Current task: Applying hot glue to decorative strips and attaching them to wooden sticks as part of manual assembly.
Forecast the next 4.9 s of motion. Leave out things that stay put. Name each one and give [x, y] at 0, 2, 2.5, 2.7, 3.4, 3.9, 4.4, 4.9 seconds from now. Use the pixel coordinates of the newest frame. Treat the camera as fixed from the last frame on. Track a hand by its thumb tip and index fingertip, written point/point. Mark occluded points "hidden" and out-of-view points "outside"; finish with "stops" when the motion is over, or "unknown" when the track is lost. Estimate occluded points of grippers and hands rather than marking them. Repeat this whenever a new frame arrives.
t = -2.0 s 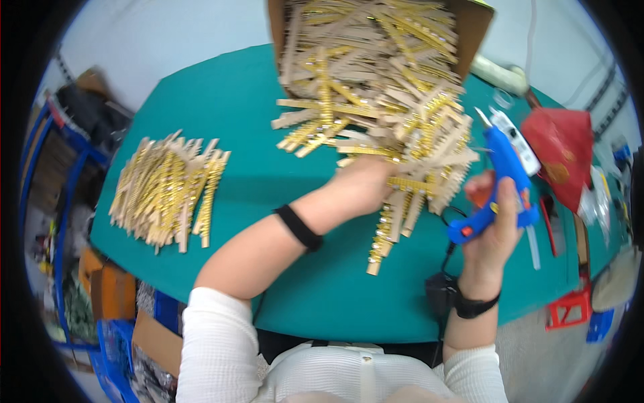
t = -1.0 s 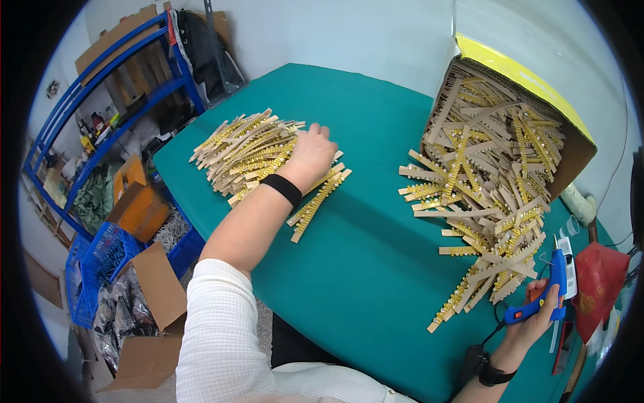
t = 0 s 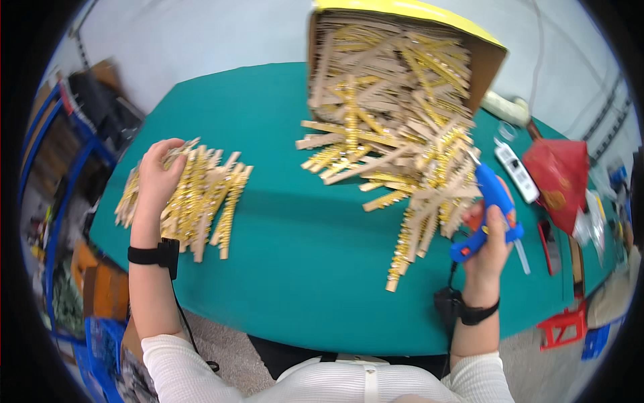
blue hot glue gun: [493, 207] [503, 246] [506, 243] [504, 247] [505, 245] [494, 239] [496, 235] [508, 224]
tan strip with gold beaded trim: [181, 151] [473, 224] [474, 225] [474, 227] [444, 195] [438, 198] [432, 202] [457, 233]
left hand: [183, 157]/[181, 143] [465, 227]/[465, 233] [470, 232]/[471, 234] [469, 233]/[472, 230] [445, 199]/[447, 190] [447, 206]/[446, 186] [439, 205]/[446, 185] [461, 240]/[470, 219]
right hand: [494, 206]/[493, 180] [469, 239]/[517, 239] [473, 238]/[508, 237] [473, 242]/[508, 239] [497, 277]/[509, 219] [488, 266]/[498, 214] [480, 259]/[503, 215] [478, 243]/[524, 197]

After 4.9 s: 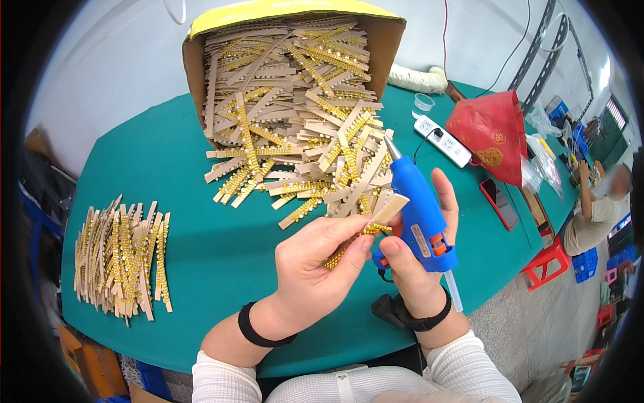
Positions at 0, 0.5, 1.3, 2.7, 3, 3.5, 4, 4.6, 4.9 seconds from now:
blue hot glue gun: [419, 210] [425, 206] [401, 208] [418, 207] [416, 205] [409, 201] [404, 201] [429, 230] [410, 233]
tan strip with gold beaded trim: [357, 237] [365, 238] [284, 184] [355, 235] [362, 243] [363, 247] [360, 252] [328, 243] [323, 234]
left hand: [366, 243]/[368, 218] [366, 243]/[376, 224] [221, 159]/[227, 155] [367, 241]/[366, 218] [366, 240]/[367, 227] [364, 248]/[371, 242] [361, 248]/[371, 242] [327, 223]/[330, 212] [317, 222]/[315, 210]
right hand: [383, 243]/[436, 171] [391, 229]/[438, 173] [377, 233]/[407, 172] [395, 225]/[427, 172] [396, 223]/[423, 170] [393, 219]/[406, 168] [391, 221]/[400, 168] [461, 267]/[427, 193] [435, 264]/[404, 201]

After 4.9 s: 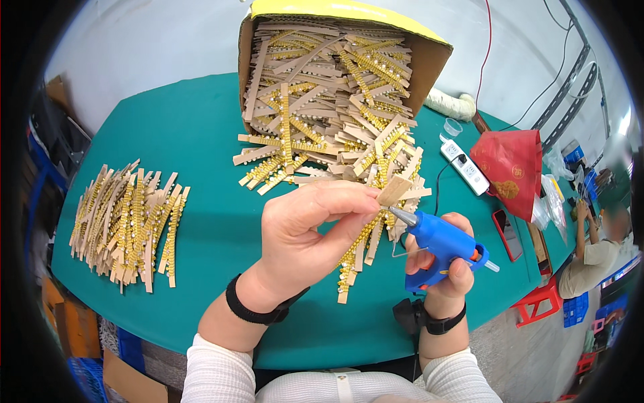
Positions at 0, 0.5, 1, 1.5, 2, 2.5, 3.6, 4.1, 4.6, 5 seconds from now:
blue hot glue gun: [443, 242] [440, 237] [435, 242] [427, 226] [428, 224] [425, 212] [452, 203] [464, 205] [458, 201] [439, 203]
tan strip with gold beaded trim: [364, 232] [365, 230] [364, 224] [369, 232] [384, 257] [376, 244] [141, 224] stops
tan strip with gold beaded trim: hidden hidden hidden hidden hidden hidden hidden [368, 196] [339, 173] [365, 171]
left hand: [366, 219]/[371, 207] [362, 216]/[370, 208] [358, 210]/[369, 202] [369, 221]/[373, 199] [393, 246]/[397, 229] [378, 228]/[379, 211] [140, 182]/[136, 171] [366, 225]/[361, 213] [345, 200]/[335, 185] [357, 221]/[350, 204]
right hand: [462, 271]/[439, 213] [455, 257]/[441, 207] [427, 269]/[444, 219] [397, 256]/[432, 195] [407, 246]/[434, 194] [408, 229]/[425, 185] [459, 205]/[447, 184] [477, 214]/[459, 180] [464, 203]/[455, 177] [460, 205]/[433, 180]

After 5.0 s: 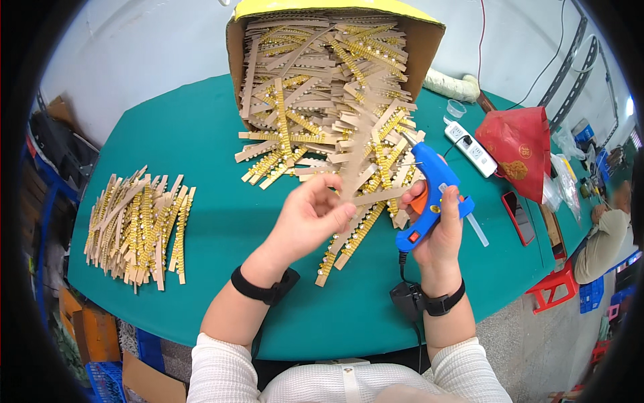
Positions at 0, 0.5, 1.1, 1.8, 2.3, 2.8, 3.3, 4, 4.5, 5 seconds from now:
blue hot glue gun: [436, 184] [460, 185] [473, 182] [426, 199] [445, 197] [439, 201] [428, 199] [438, 234] [427, 230] [427, 236]
tan strip with gold beaded trim: [357, 156] [403, 173] [389, 191] [350, 229] [372, 234] [375, 236] [381, 239] [345, 234] [340, 212] [337, 213]
left hand: [352, 208]/[345, 190] [350, 211]/[352, 198] [333, 202]/[333, 191] [376, 234]/[375, 218] [396, 234]/[397, 214] [387, 237]/[393, 228] [387, 241]/[395, 236] [351, 213]/[351, 201] [346, 210]/[338, 200] [344, 202]/[331, 196]
right hand: [458, 185]/[430, 161] [474, 181]/[455, 161] [471, 189]/[464, 173] [409, 225]/[420, 167] [424, 217]/[448, 168] [418, 222]/[441, 171] [416, 220]/[421, 173] [447, 273]/[435, 197] [435, 263]/[425, 193] [423, 267]/[429, 204]

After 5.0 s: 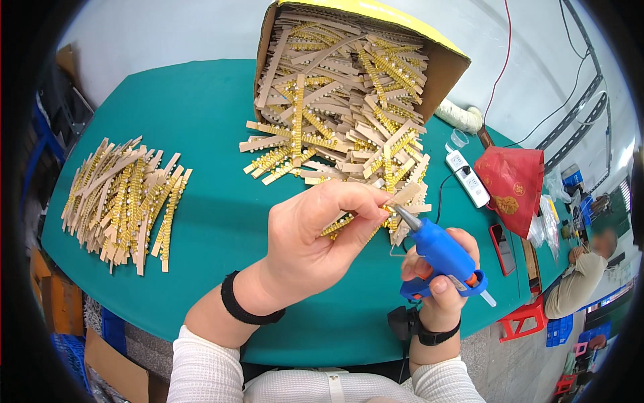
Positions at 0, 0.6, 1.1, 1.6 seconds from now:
blue hot glue gun: [443, 257] [445, 258] [440, 255] [446, 243]
right hand: [439, 286]/[445, 228] [439, 289]/[444, 232] [432, 287]/[445, 230] [430, 269]/[455, 212]

